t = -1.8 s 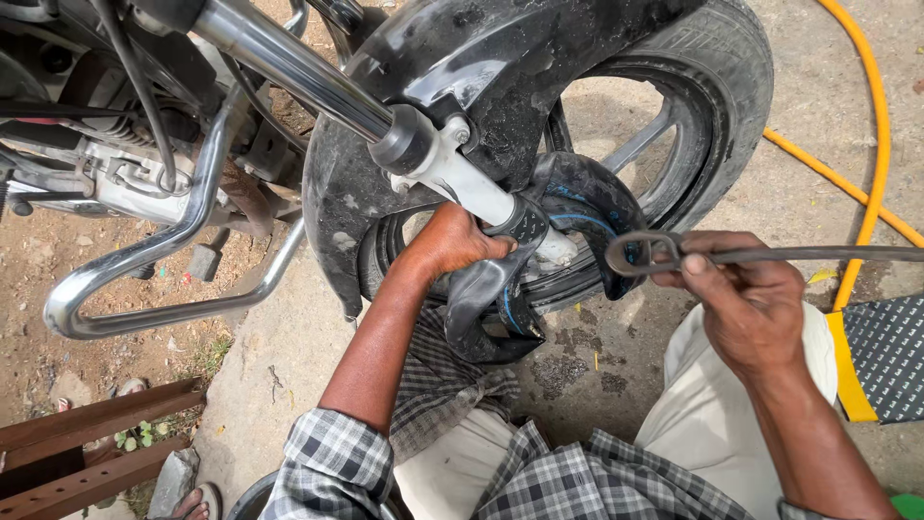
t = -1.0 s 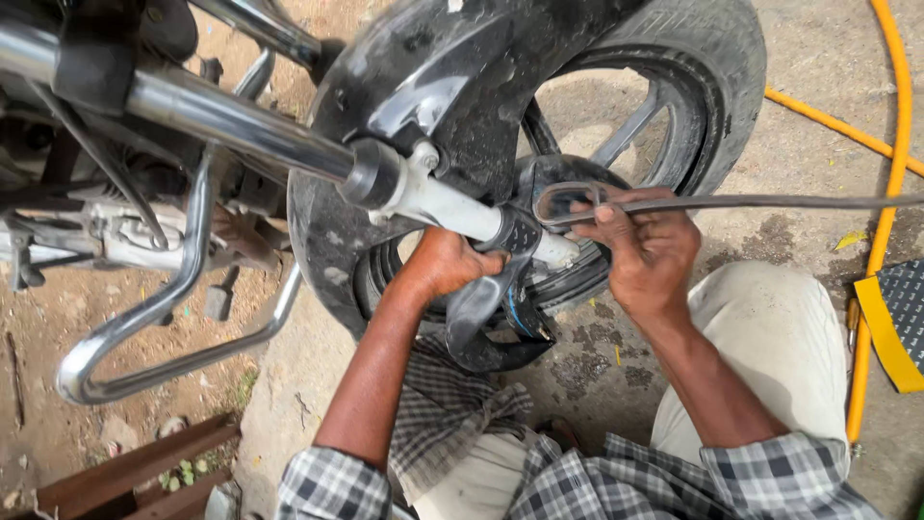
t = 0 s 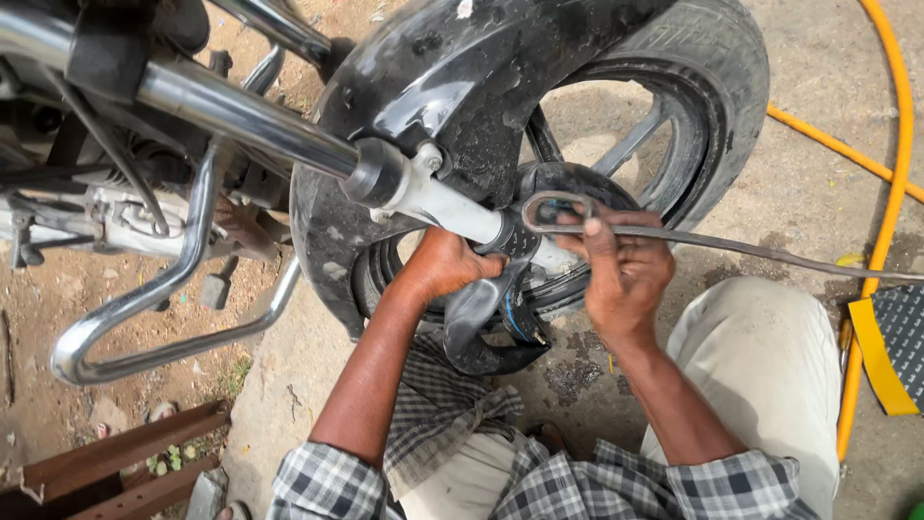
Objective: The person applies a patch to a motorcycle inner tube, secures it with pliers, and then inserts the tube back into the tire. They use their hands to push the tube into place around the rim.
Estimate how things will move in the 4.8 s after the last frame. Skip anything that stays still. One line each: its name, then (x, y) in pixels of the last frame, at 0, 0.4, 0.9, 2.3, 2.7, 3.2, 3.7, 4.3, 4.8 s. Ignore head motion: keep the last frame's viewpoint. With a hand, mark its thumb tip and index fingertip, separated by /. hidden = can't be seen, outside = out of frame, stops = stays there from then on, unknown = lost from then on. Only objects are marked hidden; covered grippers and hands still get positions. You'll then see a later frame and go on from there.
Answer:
metal tire lever with looped end: (718, 243) (721, 240) (721, 248) (695, 321) (704, 324) (641, 321) (624, 366) (615, 355) (618, 355)
black inner tube with blue stripe: (515, 253) (515, 241) (515, 247) (517, 249) (516, 242) (507, 222) (513, 242) (515, 243) (506, 239)
left hand: (498, 259)/(497, 228) (498, 255)/(496, 222) (507, 261)/(495, 222) (511, 249)/(496, 223) (514, 250)/(492, 219) (505, 249)/(486, 214) (502, 251)/(484, 218) stops
right hand: (584, 215)/(586, 210) (599, 218)/(595, 216) (592, 229)/(588, 228) (576, 265)/(589, 254) (580, 262)/(594, 251) (557, 273)/(574, 264) (545, 288)/(559, 286) (541, 286)/(557, 287) (535, 287)/(556, 287)

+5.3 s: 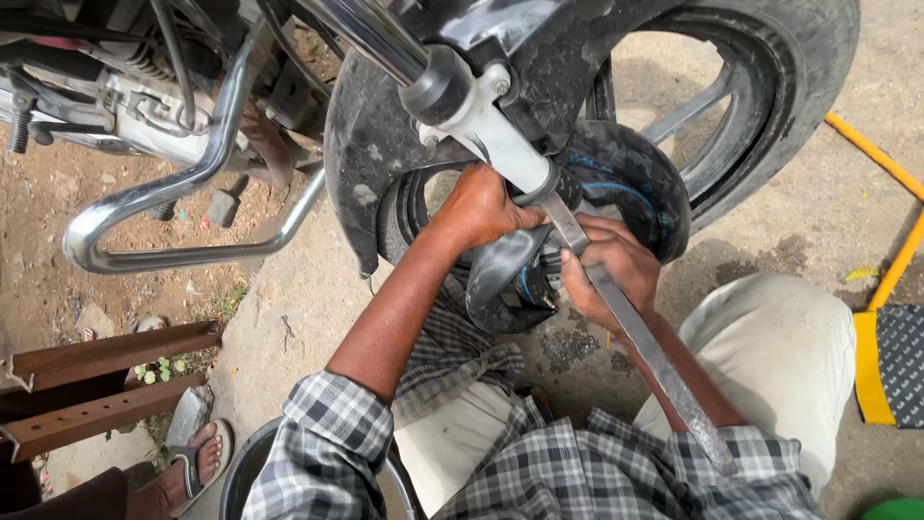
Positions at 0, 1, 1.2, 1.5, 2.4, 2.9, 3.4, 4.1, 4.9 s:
metal tire lever with looped end: (635, 326) (684, 337) (709, 327) (693, 287) (692, 335) (757, 279) (741, 290) (699, 344) (688, 360)
black inner tube with blue stripe: (549, 214) (548, 215) (551, 223) (544, 208) (554, 221) (550, 222) (556, 219) (552, 220) (560, 229)
left hand: (540, 232)/(530, 204) (544, 234)/(535, 197) (545, 237)/(534, 202) (545, 234)/(534, 202) (547, 235)/(536, 198) (540, 238)/(533, 199) (536, 239)/(527, 201) (556, 236)/(532, 195) (549, 225)/(520, 177)
right hand: (566, 267)/(590, 270) (594, 257)/(613, 256) (609, 249)/(627, 249) (611, 240)/(625, 242) (598, 249)/(617, 247) (627, 213)/(638, 219) (625, 208)/(635, 216) (600, 256)/(619, 257) (599, 258)/(616, 259)

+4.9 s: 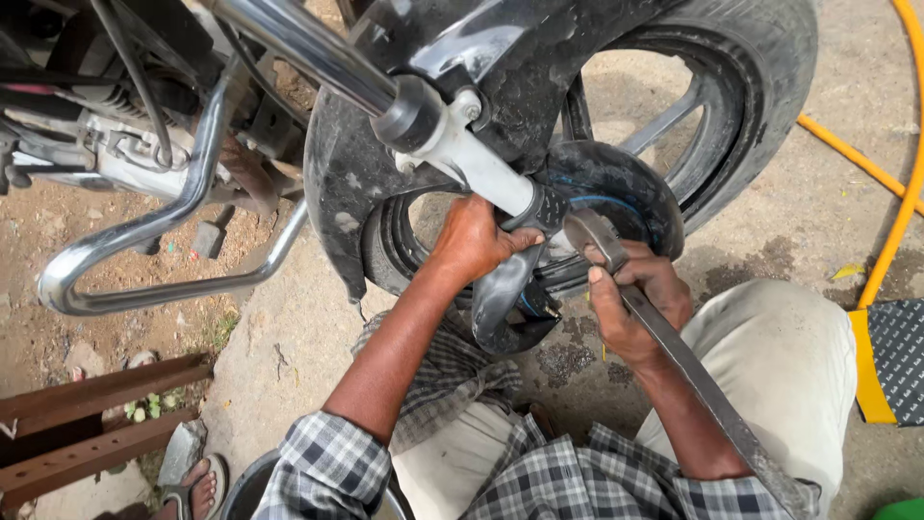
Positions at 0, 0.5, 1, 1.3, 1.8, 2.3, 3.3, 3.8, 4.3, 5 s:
metal tire lever with looped end: (676, 351) (675, 334) (656, 315) (651, 324) (663, 350) (638, 314) (684, 294) (720, 282) (714, 316) (707, 276)
black inner tube with blue stripe: (546, 224) (545, 205) (544, 190) (539, 196) (541, 211) (532, 201) (539, 203) (538, 218) (540, 226) (541, 211)
left hand: (534, 221)/(503, 173) (533, 220)/(509, 179) (538, 218)/(510, 174) (536, 222)/(513, 176) (535, 223)/(509, 175) (536, 224)/(510, 181) (531, 235)/(518, 193) stops
right hand: (585, 252)/(601, 253) (583, 255)/(597, 254) (582, 252)/(600, 256) (574, 256)/(592, 258) (566, 256)/(587, 258) (563, 252)/(583, 253) (608, 234)/(626, 240) (618, 225)/(628, 229) (616, 230)/(630, 235) (608, 212)/(624, 212)

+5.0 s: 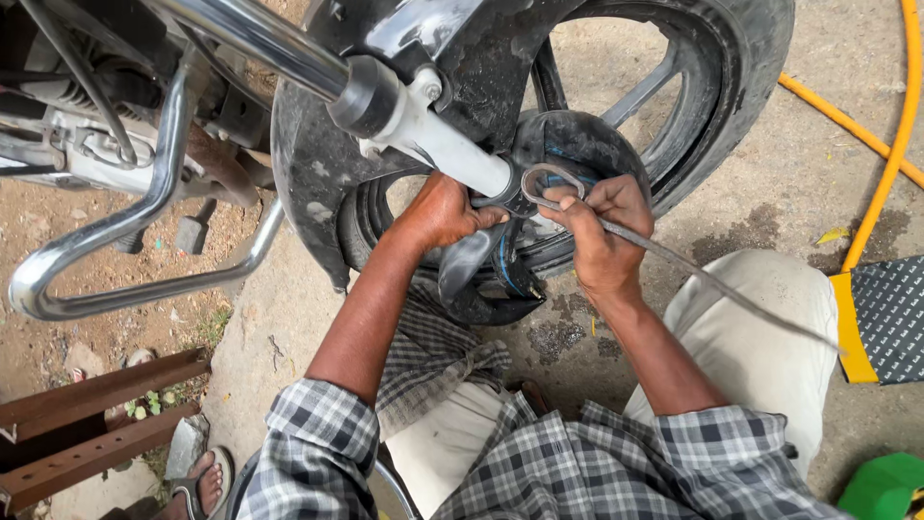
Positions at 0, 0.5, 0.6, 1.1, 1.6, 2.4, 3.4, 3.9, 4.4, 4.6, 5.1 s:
metal tire lever with looped end: (679, 260) (679, 299) (650, 297) (627, 331) outside hidden hidden hidden hidden hidden hidden
black inner tube with blue stripe: (518, 207) (517, 213) (513, 204) (517, 212) (531, 207) (737, 348) (625, 353) (597, 309) (557, 224) (557, 204) (497, 269)
left hand: (504, 230)/(498, 189) (502, 228)/(498, 188) (503, 227)/(496, 184) (507, 228)/(500, 189) (515, 237)/(500, 181) outside (451, 271)/(447, 258) (414, 222)/(409, 217) (382, 244)/(360, 232) (361, 251)/(355, 249) (319, 330)/(295, 318)
right hand: (579, 203)/(594, 203) (567, 220)/(581, 221) (563, 230)/(579, 228) (544, 246)/(563, 249) (839, 238)/(865, 232) (875, 323)/(834, 327) (695, 258)/(702, 218) (679, 191)/(672, 159) (701, 112)/(675, 96) (726, 108)/(695, 99) (537, 115)/(524, 92)

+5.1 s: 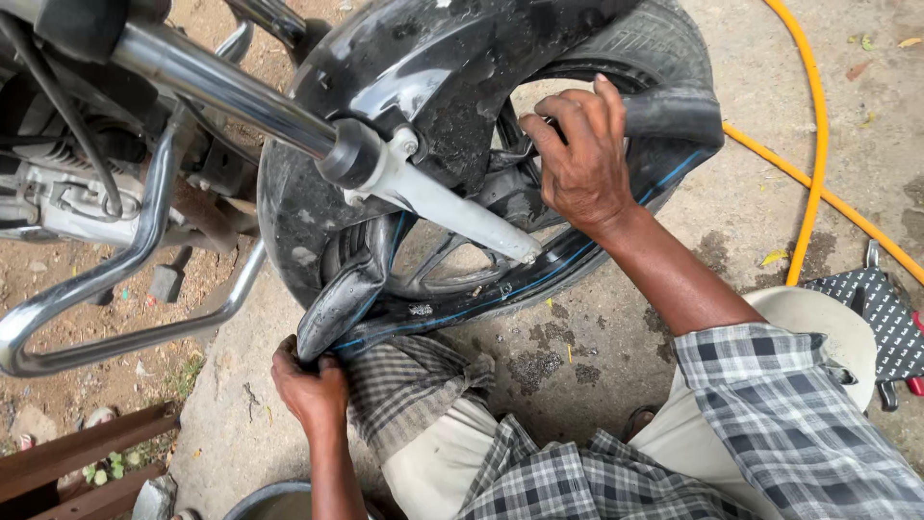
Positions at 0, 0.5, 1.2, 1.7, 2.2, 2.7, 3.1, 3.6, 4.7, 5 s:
black inner tube with blue stripe: (513, 286) (506, 286) (488, 280) (494, 283) (457, 274) (474, 256) (477, 232) (481, 222) (471, 213) (469, 222)
left hand: (327, 350)/(302, 337) (292, 343)/(301, 342) (429, 292)/(408, 268) (493, 200)/(477, 203) (507, 264)/(466, 244) (571, 274)/(545, 256) (474, 230)/(455, 203) (497, 221)/(459, 189) (482, 209)/(460, 177) (486, 213)/(471, 190)
right hand: (555, 142)/(545, 120) (696, 163)/(718, 123) (617, 154)/(625, 145) (624, 207)/(643, 178) (570, 140)/(570, 126) (563, 153)/(558, 155) (570, 253)/(566, 249) (567, 282)/(564, 284) (572, 276)/(580, 284) (662, 206)/(674, 206)

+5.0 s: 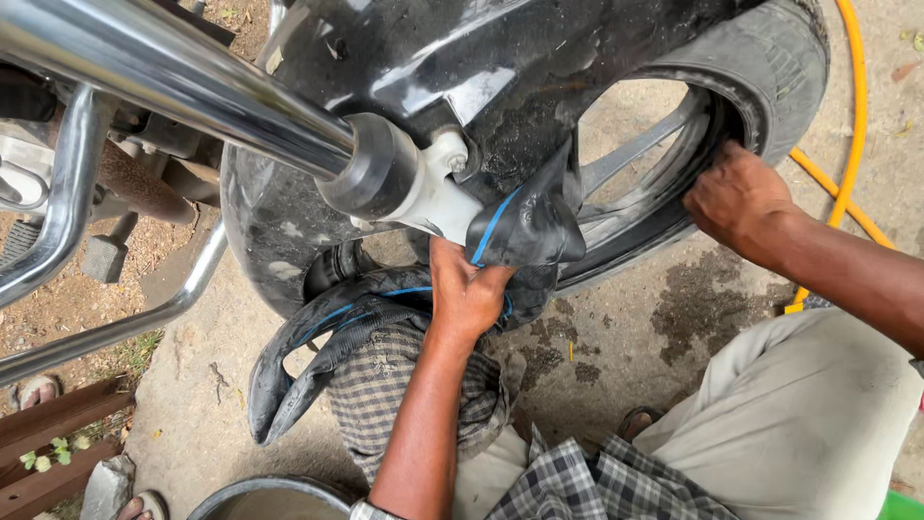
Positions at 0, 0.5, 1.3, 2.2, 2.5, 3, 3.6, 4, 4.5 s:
black inner tube with blue stripe: (498, 253) (481, 250) (488, 253) (486, 255) (475, 292) (504, 312) (509, 346) (498, 286) (491, 291)
left hand: (522, 242)/(498, 208) (515, 251)/(494, 213) (514, 255)/(503, 220) (514, 249)/(484, 211) (572, 276)/(484, 245) (397, 342)/(359, 300) (267, 378)/(261, 389) (253, 363)/(244, 362) (313, 340)/(285, 319)
right hand: (710, 200)/(723, 200) (577, 285)/(561, 273) (561, 291)/(566, 280) (556, 319)/(558, 277) (557, 314)/(575, 256) (662, 239)/(657, 224) (700, 215)/(697, 214) (697, 211)/(700, 202) (622, 275)/(637, 281)

